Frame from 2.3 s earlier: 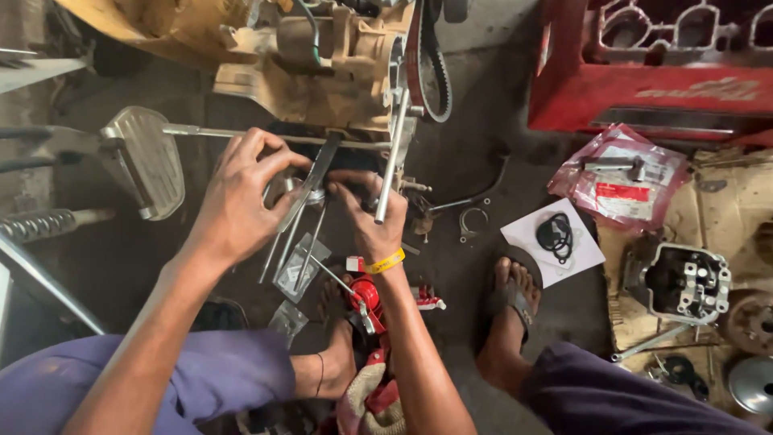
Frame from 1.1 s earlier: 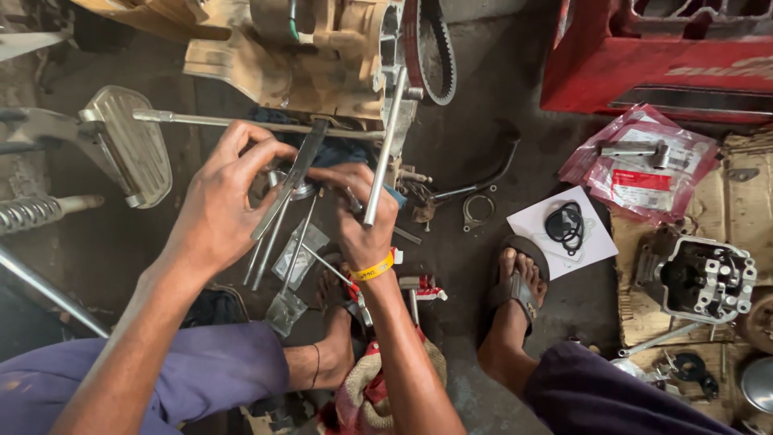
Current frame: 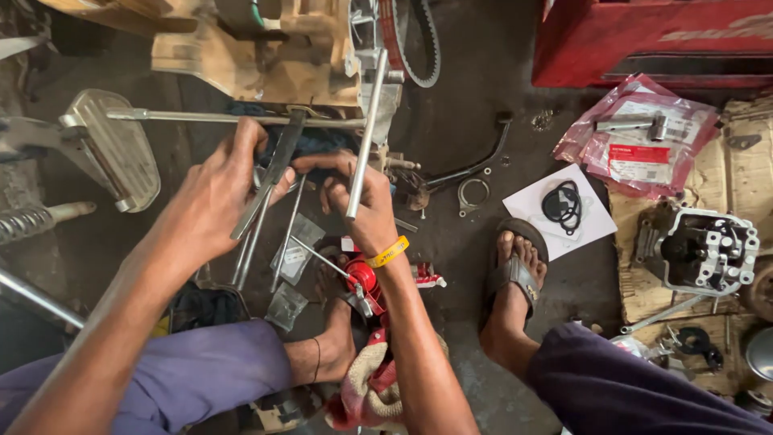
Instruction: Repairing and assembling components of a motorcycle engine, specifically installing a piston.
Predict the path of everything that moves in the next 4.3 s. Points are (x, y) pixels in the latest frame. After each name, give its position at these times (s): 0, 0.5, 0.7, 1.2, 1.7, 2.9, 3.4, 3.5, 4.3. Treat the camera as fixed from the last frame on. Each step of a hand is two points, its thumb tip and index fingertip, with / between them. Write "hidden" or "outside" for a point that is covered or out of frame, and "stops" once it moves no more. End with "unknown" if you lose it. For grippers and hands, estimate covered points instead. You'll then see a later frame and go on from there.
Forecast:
silver piston: (268, 180) (280, 174) (282, 169) (299, 170) stops
left hand: (291, 173)/(260, 144) (301, 175)/(276, 136) (306, 175)/(281, 141) (306, 174)/(281, 141) (306, 174)/(283, 146) (303, 175)/(284, 147) (304, 169)/(278, 138) (302, 170)/(274, 140) (299, 172)/(273, 145)
right hand: (334, 190)/(307, 165) (356, 181)/(351, 164) (381, 180)/(362, 161) (348, 164)/(350, 161) (345, 163)/(342, 158) (326, 170)/(325, 160) (312, 174)/(322, 162) (315, 174)/(325, 161) (319, 174)/(329, 169)

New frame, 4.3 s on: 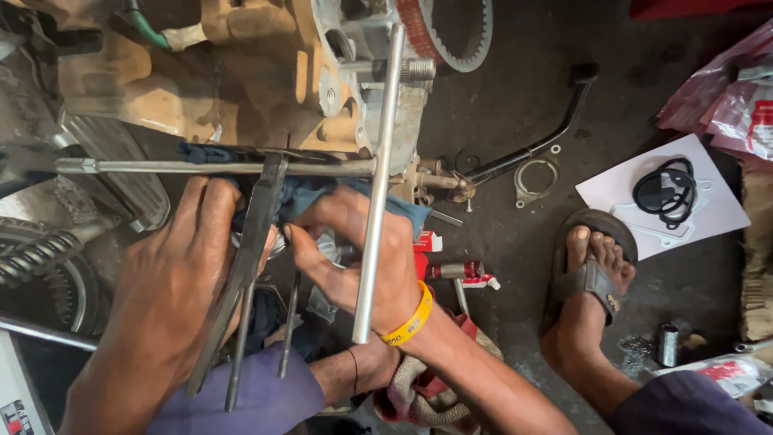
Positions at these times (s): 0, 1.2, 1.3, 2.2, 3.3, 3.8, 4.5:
small flat screwdriver: hidden hidden hidden (354, 260) (329, 236) (341, 223) (359, 205)
silver piston: (265, 240) (259, 237) (259, 237) (263, 239) (249, 233) (259, 236) (260, 241)
left hand: (271, 238)/(234, 200) (359, 362)/(339, 350) (372, 343)/(355, 323) (327, 247)/(309, 225) (296, 225)/(255, 217) (313, 243)/(300, 217) (299, 218)/(250, 219)
right hand: (300, 234)/(312, 226) (303, 227)/(296, 216) (301, 223)/(297, 209) (323, 238)/(296, 215) (327, 233)/(291, 198) (282, 226)/(275, 201) (383, 273)/(363, 206)

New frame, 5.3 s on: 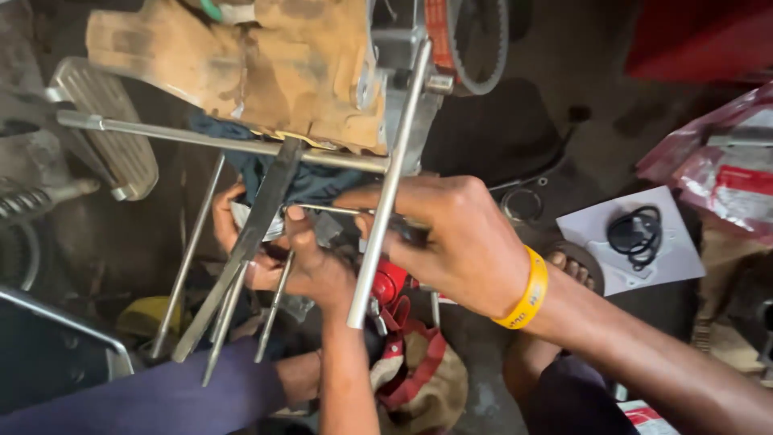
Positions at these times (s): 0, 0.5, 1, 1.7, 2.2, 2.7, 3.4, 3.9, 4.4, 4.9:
small flat screwdriver: (356, 214) (333, 210) (315, 211) (314, 210) (321, 225) (326, 226) (314, 211) (319, 200) (325, 216) (341, 187)
left hand: (298, 211)/(239, 198) (304, 209)/(250, 193) (295, 214)/(253, 199) (298, 216)/(252, 200) (308, 232)/(248, 200) (302, 213)/(242, 198) (297, 221)/(239, 196) (301, 231)/(234, 197) (289, 219)/(237, 202) (303, 213)/(237, 201)
right hand: (377, 238)/(351, 203) (361, 244)/(340, 199) (356, 243)/(330, 208) (348, 244)/(314, 202) (299, 212)/(295, 191) (294, 231)/(298, 195) (299, 217)/(302, 196) (301, 220)/(304, 211) (298, 222)/(296, 203) (301, 210)/(300, 198)

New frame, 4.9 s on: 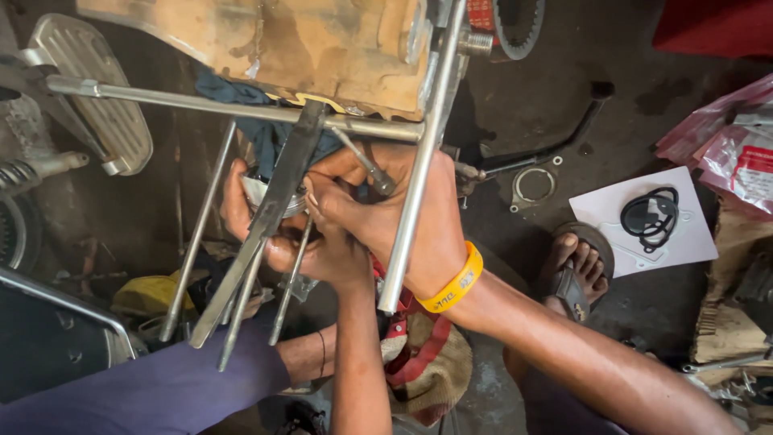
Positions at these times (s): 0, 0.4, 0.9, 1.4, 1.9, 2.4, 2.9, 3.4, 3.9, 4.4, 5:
small flat screwdriver: (365, 162) (357, 167) (368, 201) (361, 160) (335, 179) (323, 177) (335, 173) (350, 181) (366, 189) (382, 197) (366, 171)
silver piston: (273, 197) (270, 197) (269, 196) (264, 196) (274, 202) (269, 200) (277, 190) (273, 182) (274, 168) (286, 191) (285, 192)
left hand: (321, 191)/(244, 176) (309, 187)/(243, 177) (316, 190)/(244, 175) (305, 172)/(253, 174) (311, 179)/(256, 175) (308, 173)/(261, 166) (318, 170)/(266, 159) (331, 158)/(278, 143) (337, 157)/(278, 138) (330, 175)/(273, 160) (329, 182)/(264, 157)
right hand: (321, 188)/(318, 173) (320, 190)/(321, 170) (346, 207)/(322, 176) (370, 218)/(336, 168) (371, 202)/(359, 179) (368, 205)/(348, 167) (372, 202)/(335, 161) (356, 260)/(320, 170) (322, 242)/(324, 196) (411, 218)/(384, 170) (386, 181)/(361, 152)

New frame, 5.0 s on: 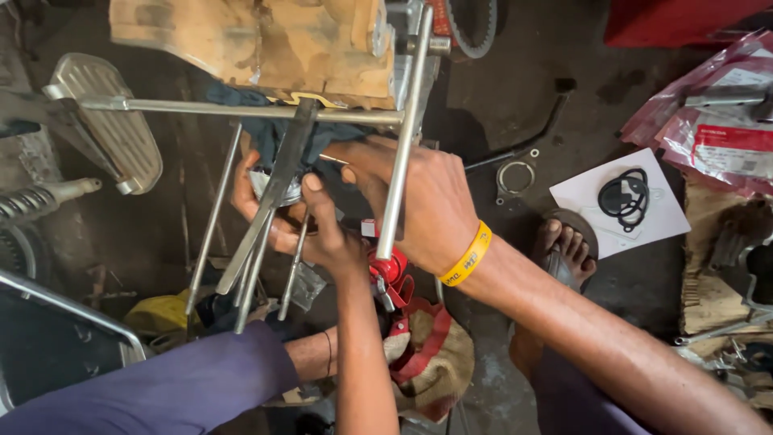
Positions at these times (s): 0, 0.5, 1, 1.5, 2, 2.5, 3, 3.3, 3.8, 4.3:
small flat screwdriver: (341, 163) (351, 166) (354, 152) (353, 156) (363, 163) (352, 191) (343, 168) (334, 165) (346, 167) (365, 196)
right hand: (357, 171)/(335, 148) (334, 173)/(324, 151) (314, 177)/(318, 161) (316, 156)/(325, 150) (319, 170)/(319, 155) (333, 174)/(315, 151) (307, 174)/(314, 160) (308, 178)/(321, 159) (309, 172)/(315, 158) (338, 188)/(312, 165)

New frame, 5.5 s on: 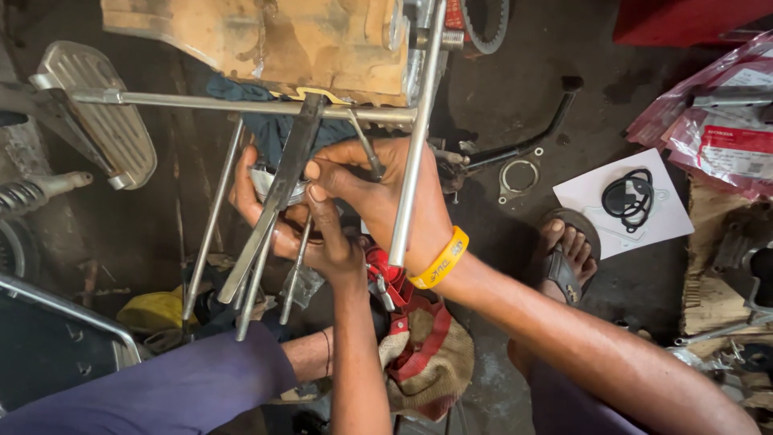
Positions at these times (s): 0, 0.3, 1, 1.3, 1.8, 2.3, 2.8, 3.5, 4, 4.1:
small flat screwdriver: (367, 145) (373, 146) (362, 162) (369, 185) (361, 169) (324, 168) (325, 170) (374, 180) (375, 164) (376, 164)
silver piston: (277, 187) (280, 187) (277, 187) (275, 187) (274, 190) (276, 196) (276, 193) (272, 212) (271, 195) (272, 193)
left hand: (315, 181)/(255, 160) (319, 180)/(260, 161) (316, 183)/(251, 157) (315, 179)/(253, 158) (309, 170)/(254, 164) (317, 187)/(293, 180) (308, 172)/(255, 165) (310, 204)/(304, 187) (309, 184)/(257, 170) (311, 181)/(253, 164)
right hand: (319, 174)/(313, 165) (319, 172)/(321, 164) (321, 179)/(323, 164) (326, 179)/(321, 166) (362, 192)/(342, 161) (350, 183)/(336, 166) (359, 181)/(334, 165) (331, 183)/(326, 184) (321, 181)/(319, 177) (321, 183)/(320, 180)

